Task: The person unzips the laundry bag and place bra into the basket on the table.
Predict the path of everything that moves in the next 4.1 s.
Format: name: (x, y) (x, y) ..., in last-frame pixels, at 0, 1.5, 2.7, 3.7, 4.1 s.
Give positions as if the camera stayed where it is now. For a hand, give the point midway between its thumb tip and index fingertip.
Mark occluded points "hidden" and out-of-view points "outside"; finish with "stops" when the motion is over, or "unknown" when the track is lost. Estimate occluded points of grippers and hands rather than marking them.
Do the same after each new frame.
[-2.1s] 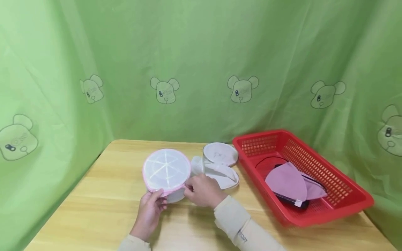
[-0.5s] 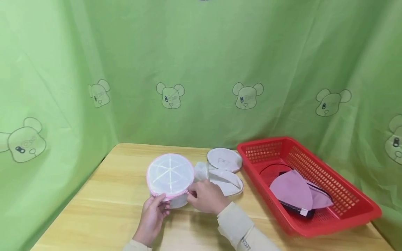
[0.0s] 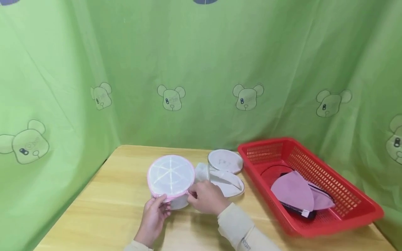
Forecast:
right hand: (204, 197) (196, 204) (199, 201) (201, 200) (202, 200)

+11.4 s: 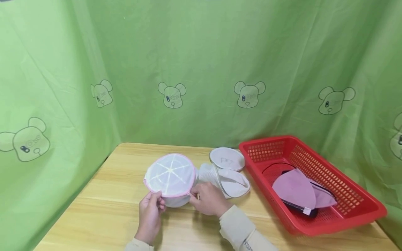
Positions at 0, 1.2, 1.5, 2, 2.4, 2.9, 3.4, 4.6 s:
left hand: (172, 192) (168, 191) (167, 192) (166, 191) (168, 189) (181, 192) (189, 195) (183, 197)
right hand: (206, 198) (209, 194) (209, 193) (211, 192) (210, 192) (206, 195) (205, 198) (209, 195)

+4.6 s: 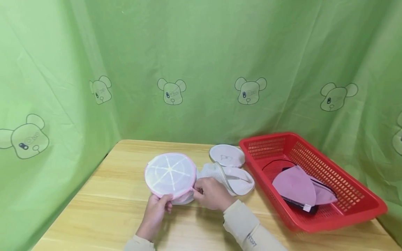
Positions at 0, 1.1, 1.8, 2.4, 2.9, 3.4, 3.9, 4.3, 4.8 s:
white mesh laundry bag with pink trim: (171, 178) (173, 180) (175, 182) (174, 177) (173, 178) (175, 179) (177, 180) (178, 180) (181, 181)
left hand: (183, 194) (180, 199) (202, 215) (184, 188) (180, 190) (181, 189) (182, 190) (184, 191) (188, 194)
right hand: (209, 193) (215, 183) (214, 181) (205, 197) (210, 194) (215, 185) (215, 176) (214, 167) (212, 162)

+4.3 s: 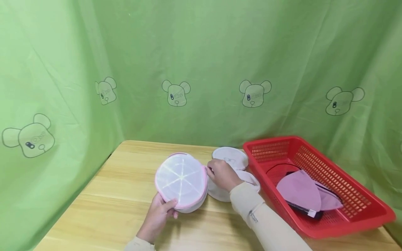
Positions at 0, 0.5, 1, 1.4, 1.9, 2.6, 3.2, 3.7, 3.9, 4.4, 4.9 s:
left hand: (187, 193) (191, 196) (185, 187) (186, 187) (181, 185) (177, 184) (185, 189) stops
right hand: (217, 170) (216, 164) (201, 176) (200, 185) (203, 185) (206, 187) (215, 161) (219, 154) (221, 152) (221, 153) (201, 171)

